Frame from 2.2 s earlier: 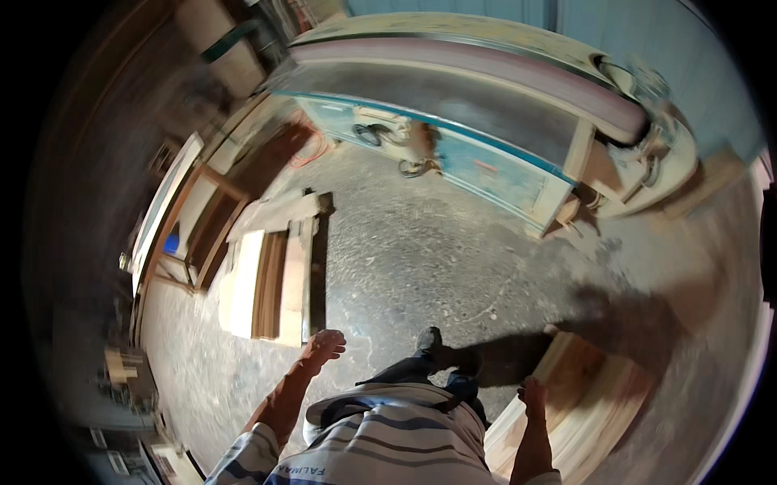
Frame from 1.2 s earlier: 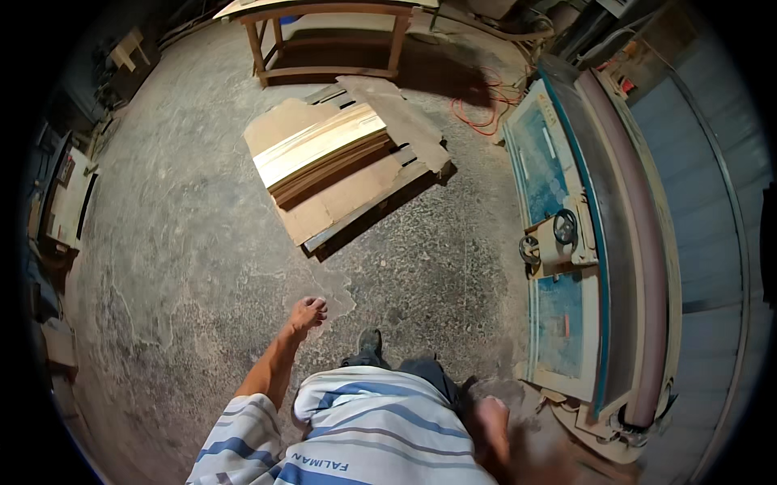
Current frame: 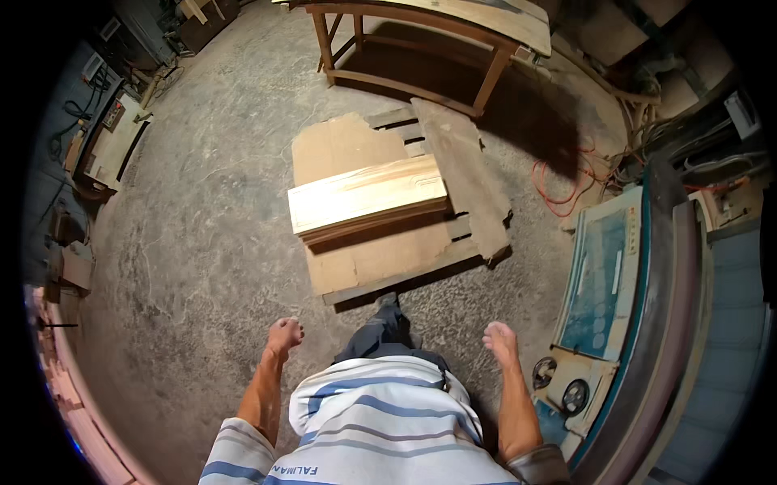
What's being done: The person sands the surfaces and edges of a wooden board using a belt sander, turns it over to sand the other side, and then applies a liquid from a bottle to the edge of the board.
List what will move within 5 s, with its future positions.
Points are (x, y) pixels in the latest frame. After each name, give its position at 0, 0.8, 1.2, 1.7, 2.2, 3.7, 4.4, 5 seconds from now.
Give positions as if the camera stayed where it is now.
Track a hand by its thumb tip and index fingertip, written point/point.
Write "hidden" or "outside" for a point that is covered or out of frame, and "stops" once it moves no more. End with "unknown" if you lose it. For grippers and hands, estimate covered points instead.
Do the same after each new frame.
light wooden board with an engraved pattern: (368, 194) (368, 194) (368, 194) (368, 194) (367, 201) (296, 200) (298, 265) (276, 382)
left hand: (298, 319)/(300, 322) (312, 312)/(317, 319) (350, 376)/(354, 383) (374, 420)/(377, 426) (374, 413)/(378, 420) (343, 310)/(349, 311) (295, 329)/(302, 309) (295, 442)/(267, 404)
right hand: (491, 328)/(489, 327) (488, 222)/(484, 228) (461, 207)/(462, 210) (445, 196)/(456, 194) (431, 215)/(440, 214) (349, 188)/(348, 189) (436, 219)/(426, 208) (410, 220)/(402, 210)

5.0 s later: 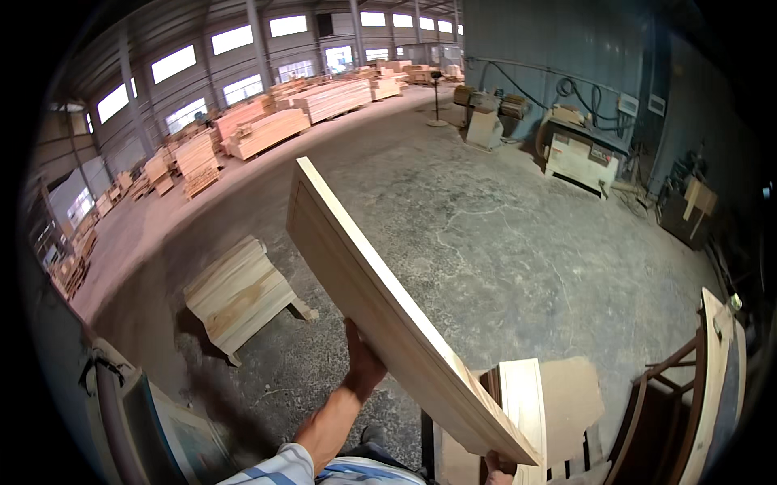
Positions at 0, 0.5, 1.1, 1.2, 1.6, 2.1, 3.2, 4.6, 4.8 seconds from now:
light wooden board with an engraved pattern: (388, 325) (336, 359) (269, 362) (252, 372) (230, 369) (238, 310) (198, 304) (233, 280) (239, 288)
left hand: (343, 321)/(375, 313) (268, 339)/(293, 328) (215, 365)/(232, 351) (218, 372)/(231, 364) (194, 381)/(200, 377) (171, 450)/(186, 440) (141, 448)/(141, 445) (187, 411)/(161, 404) (176, 418)/(171, 414)
right hand: (493, 454)/(502, 449) (461, 441)/(477, 428) (427, 377)/(420, 378) (420, 368)/(408, 372) (392, 326)/(380, 338) (318, 285)/(320, 293) (283, 300)/(271, 284) (303, 277)/(306, 280) (309, 270)/(311, 273)

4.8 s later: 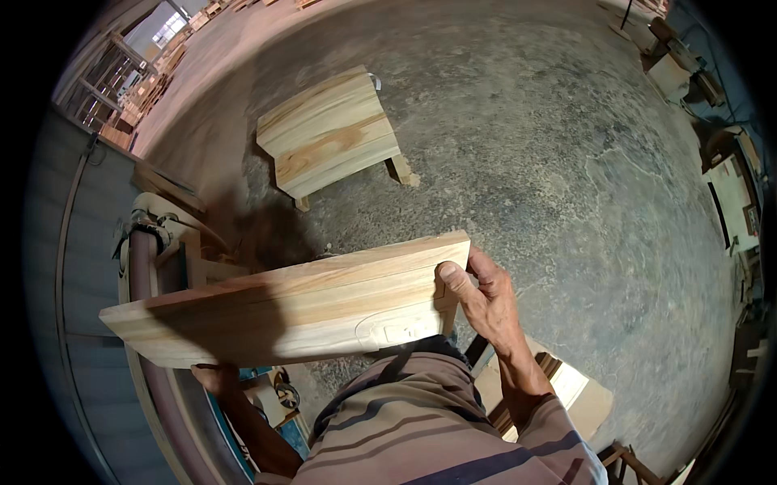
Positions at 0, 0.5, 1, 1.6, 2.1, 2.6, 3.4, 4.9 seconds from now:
light wooden board with an engraved pattern: (295, 310) (317, 311) (325, 295) (339, 290) (328, 300) (373, 266) (460, 134) (583, 14)
left hand: (206, 347)/(202, 332) (165, 331)/(164, 320) (150, 311)/(149, 292) (150, 300)/(149, 277) (170, 307)/(174, 283) (240, 282)/(250, 265) (351, 127)/(366, 125) outside/(542, 8)
right hand: (446, 269)/(445, 248) (469, 305)/(474, 235) (483, 319)/(493, 240) (507, 314)/(509, 239) (503, 285)/(507, 243) (534, 259)/(540, 242) (579, 134)/(585, 132) (630, 31)/(632, 36)

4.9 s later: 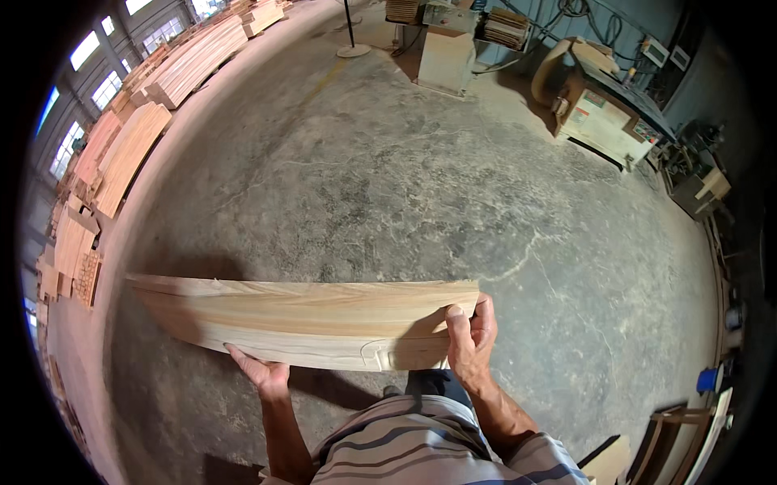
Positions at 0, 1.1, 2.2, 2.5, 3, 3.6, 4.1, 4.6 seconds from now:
light wooden board with an engraved pattern: (313, 323) (354, 62) (393, 17) (386, 34) (386, 31) (388, 23) stops
small white plastic glue bottle with a nozzle: hidden hidden (449, 2) (449, 2) (452, 9) outside outside outside
left hand: (227, 345)/(247, 322) (305, 84)/(317, 82) (355, 29)/(362, 33) (355, 24)/(362, 28) (363, 20)/(368, 23) (363, 14)/(367, 18) (358, 15)/(363, 18) (355, 16)/(360, 19)
right hand: (455, 308)/(459, 296) (435, 47)/(437, 51) (435, 5)/(437, 8) (448, 2)/(449, 6) (451, 12)/(458, 14) outside outside outside

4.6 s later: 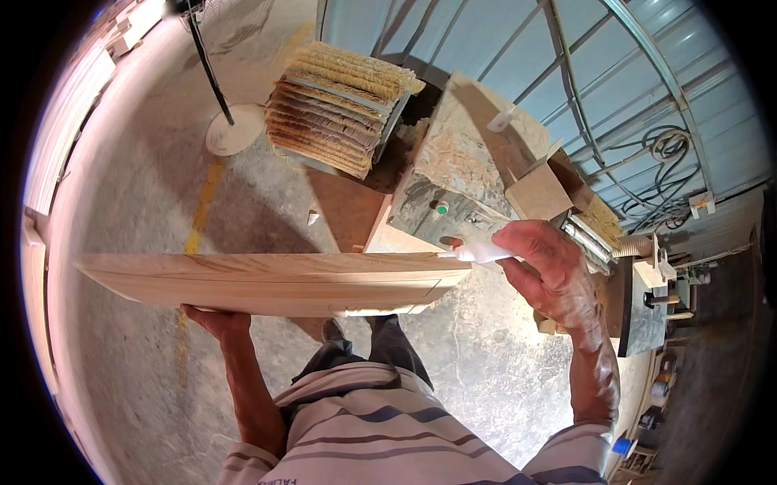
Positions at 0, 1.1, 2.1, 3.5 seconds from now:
light wooden board with an engraved pattern: (282, 283) (286, 288) (281, 287) (248, 299)
small white plastic glue bottle with a nozzle: (483, 250) (485, 258) (538, 205) (484, 167)
left hand: (183, 296)/(200, 266) (184, 299)/(200, 271) (184, 298)/(196, 271) (163, 327)/(172, 296)
right hand: (508, 264)/(504, 241) (514, 268)/(503, 246) (533, 220)/(538, 200) (489, 190)/(501, 180)

